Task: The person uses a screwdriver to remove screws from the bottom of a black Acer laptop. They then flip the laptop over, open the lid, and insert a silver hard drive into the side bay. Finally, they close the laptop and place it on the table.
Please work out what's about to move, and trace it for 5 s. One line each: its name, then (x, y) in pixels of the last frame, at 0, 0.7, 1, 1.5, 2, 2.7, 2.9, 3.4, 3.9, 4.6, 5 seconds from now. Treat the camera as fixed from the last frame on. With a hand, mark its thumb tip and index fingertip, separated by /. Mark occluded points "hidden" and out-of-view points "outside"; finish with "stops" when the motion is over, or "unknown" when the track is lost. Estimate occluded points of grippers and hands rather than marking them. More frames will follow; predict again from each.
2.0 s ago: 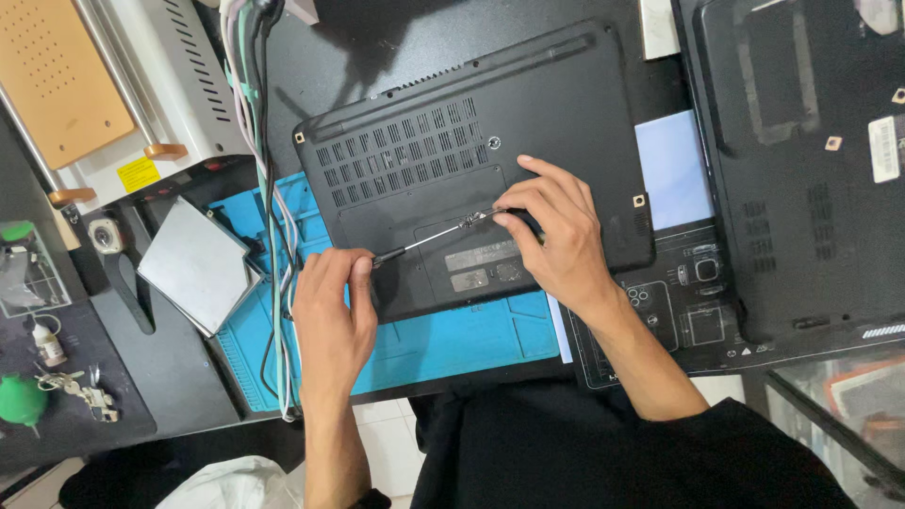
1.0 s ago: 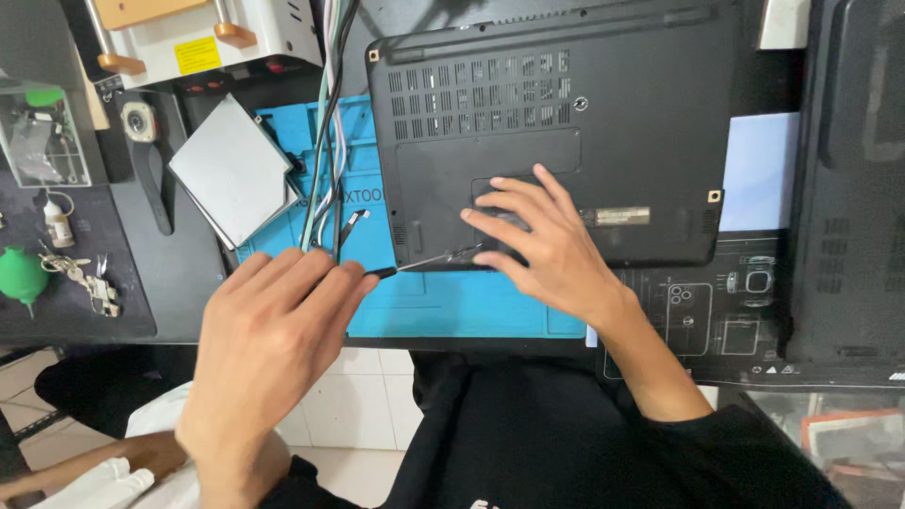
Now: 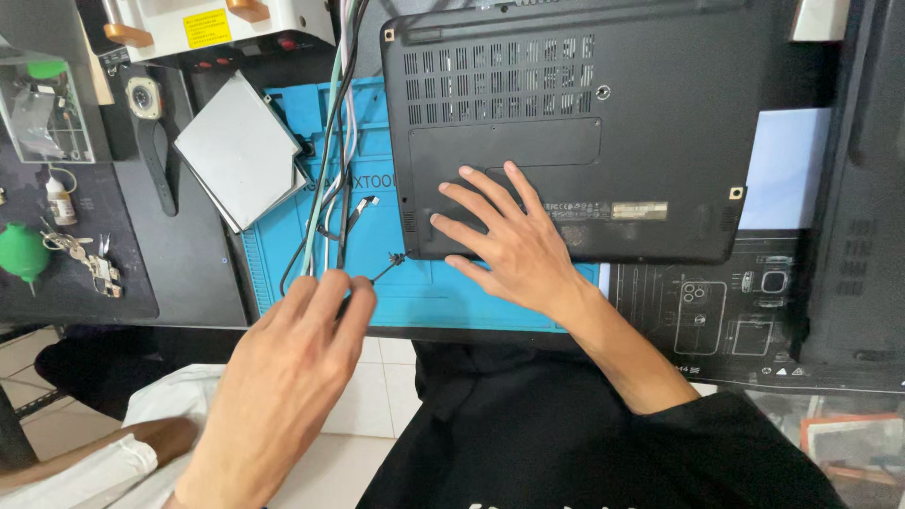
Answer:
black-handled screwdriver with screws clinging to its tip: (368, 284) (371, 289) (361, 288) (367, 291) (373, 293) (375, 293) (374, 288) (373, 287) (369, 286) (386, 285) (385, 280)
left hand: (336, 340)/(351, 292) (342, 331)/(351, 304) (366, 328)/(315, 308) (368, 328)/(330, 319) (355, 329)/(360, 300) (362, 323)/(363, 300) (354, 335)/(347, 317) (347, 334)/(345, 318) (369, 305)/(323, 307) (347, 329)/(356, 299) (335, 328)/(346, 307)

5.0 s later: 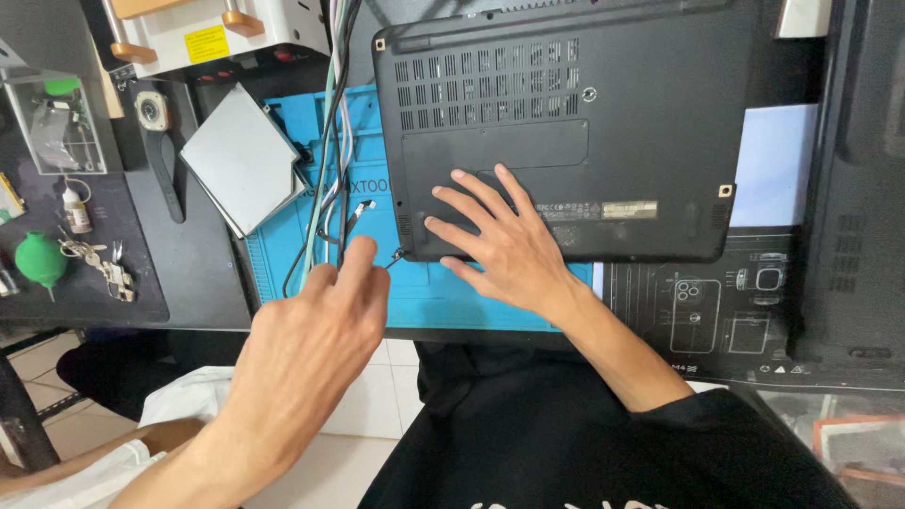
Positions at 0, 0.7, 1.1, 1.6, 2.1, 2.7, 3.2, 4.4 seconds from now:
black-handled screwdriver with screws clinging to its tip: (376, 276) (348, 276) (385, 271) (410, 263) (411, 266) (415, 268) (418, 266) (623, 242)
left hand: (327, 322)/(338, 302) (339, 308)/(320, 290) (371, 289)/(352, 275) (398, 283)/(379, 264) (397, 281)/(375, 271) (405, 282)/(380, 279) (403, 280)/(378, 277) (487, 342)/(606, 239)
right hand: (446, 267)/(430, 227) (447, 270)/(433, 222) (497, 259)/(499, 233) (511, 248)/(526, 238) (529, 239)/(538, 234) (517, 245)/(515, 240) (570, 240)/(575, 237) (646, 259)/(727, 223)

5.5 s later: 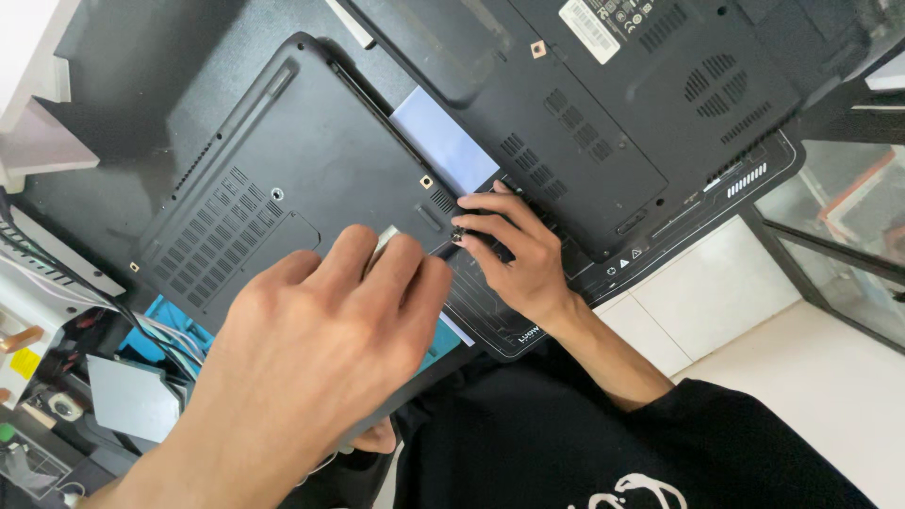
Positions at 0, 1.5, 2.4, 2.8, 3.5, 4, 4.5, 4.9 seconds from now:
left hand: (373, 321)/(373, 309) (403, 335)/(409, 291) (383, 380)/(394, 310) (397, 351)/(395, 308) (409, 313)/(408, 281) (428, 290)/(415, 294) (444, 307)/(404, 282) (382, 282)/(388, 254)
right hand: (461, 234)/(459, 216) (459, 231)/(465, 216) (464, 234)/(464, 217) (465, 233)/(465, 220) (470, 233)/(468, 218) (465, 221)/(469, 198) (458, 177)/(461, 149) (455, 172)/(459, 142)

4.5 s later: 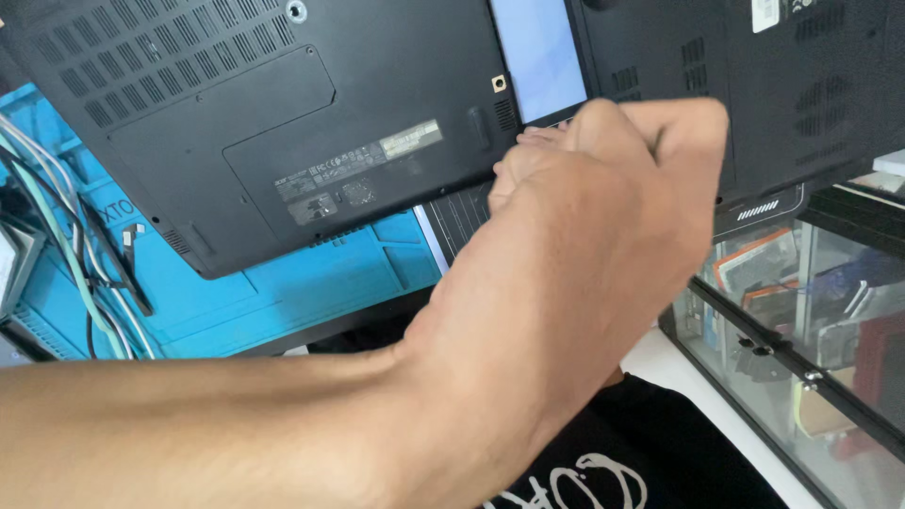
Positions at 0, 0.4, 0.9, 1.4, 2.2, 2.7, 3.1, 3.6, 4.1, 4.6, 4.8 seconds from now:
black-handled screwdriver with screws clinging to its tip: hidden hidden hidden hidden hidden hidden (580, 170) (552, 165) (380, 194) (279, 255) (271, 260)
left hand: (555, 231)/(529, 185) (519, 174)/(538, 138) (585, 248)/(545, 180) (539, 188)/(567, 157) (550, 182)/(568, 153) (529, 185)/(561, 151) (548, 187)/(562, 169) (579, 220)/(576, 212) (364, 227)/(314, 196) (258, 273)/(239, 247) (251, 280)/(235, 257)
right hand: (540, 88)/(559, 54) (538, 81)/(560, 44) (536, 81)/(563, 41) (529, 79)/(559, 36) (522, 88)/(557, 40) (523, 92)/(560, 43) (530, 126)/(569, 79) (526, 143)/(569, 91) (471, 189)/(492, 151) (402, 229)/(401, 205) (393, 230)/(391, 211)

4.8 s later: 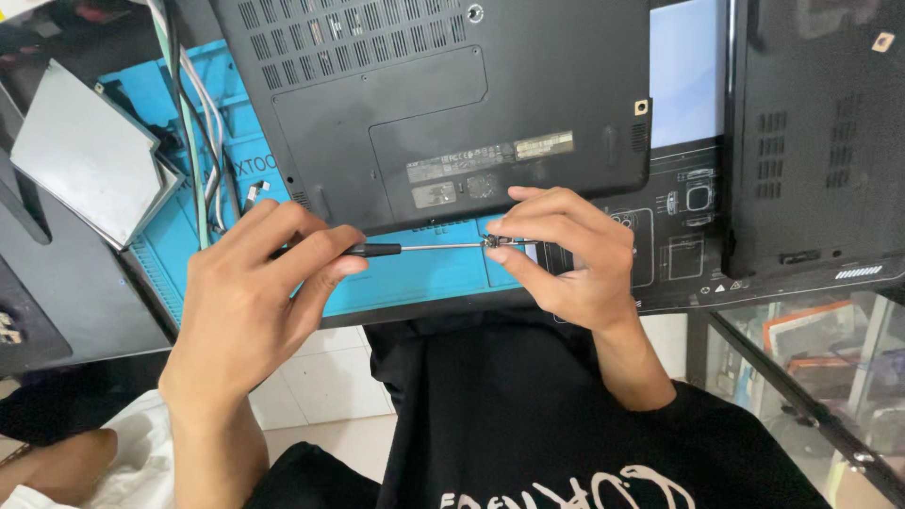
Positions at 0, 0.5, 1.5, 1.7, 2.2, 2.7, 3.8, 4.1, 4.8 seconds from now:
black-handled screwdriver with screws clinging to its tip: (385, 249) (376, 260) (375, 265) (344, 271) (352, 280) (353, 275) (347, 274) stops
left hand: (363, 263)/(353, 240) (357, 272)/(343, 259) (358, 277)/(348, 276) (323, 283)/(322, 270) (331, 293)/(329, 278) (332, 289)/(328, 275) (328, 289)/(322, 264) stops
right hand: (491, 243)/(498, 225) (473, 246)/(477, 237) (461, 237)/(472, 230) (482, 217)/(488, 221) (473, 230)/(481, 222) (464, 227)/(469, 222) (453, 252)/(461, 232) stops

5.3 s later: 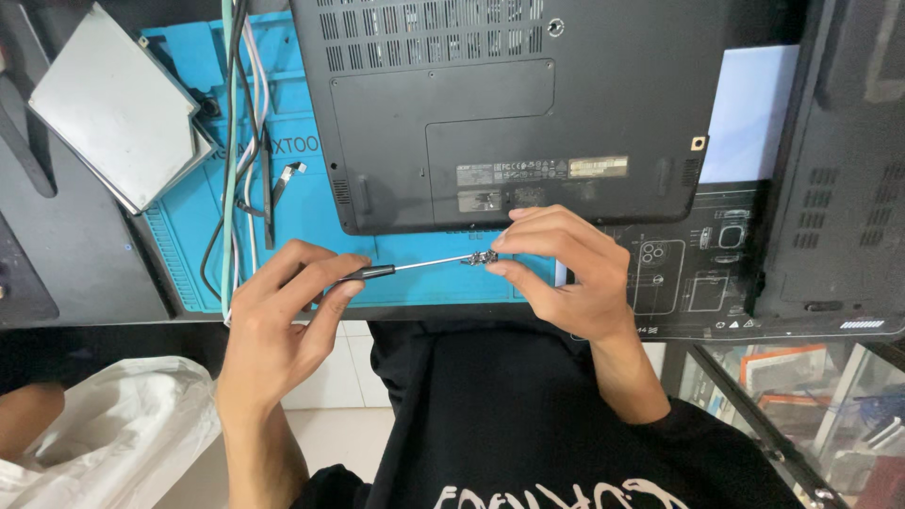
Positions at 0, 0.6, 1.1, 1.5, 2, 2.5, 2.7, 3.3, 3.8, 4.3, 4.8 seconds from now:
black-handled screwdriver with screws clinging to its tip: (382, 270) (382, 268) (383, 264) (386, 263) (366, 273) (375, 281) (381, 288) (429, 272) (444, 276) (453, 276) (440, 276)
left hand: (359, 281)/(359, 260) (358, 277)/(359, 258) (360, 274)/(360, 256) (360, 273)/(360, 259) (341, 279)/(337, 270) (355, 297)/(348, 271) (363, 311)/(346, 293) (389, 324)/(400, 274) (392, 333)/(409, 309) (421, 337)/(441, 304) (403, 321)/(390, 324)
right hand: (489, 261)/(504, 244) (493, 252)/(498, 239) (502, 236)/(500, 225) (496, 242)/(507, 229) (499, 234)/(507, 224) (493, 240)/(496, 229) (488, 241)/(491, 207) stops

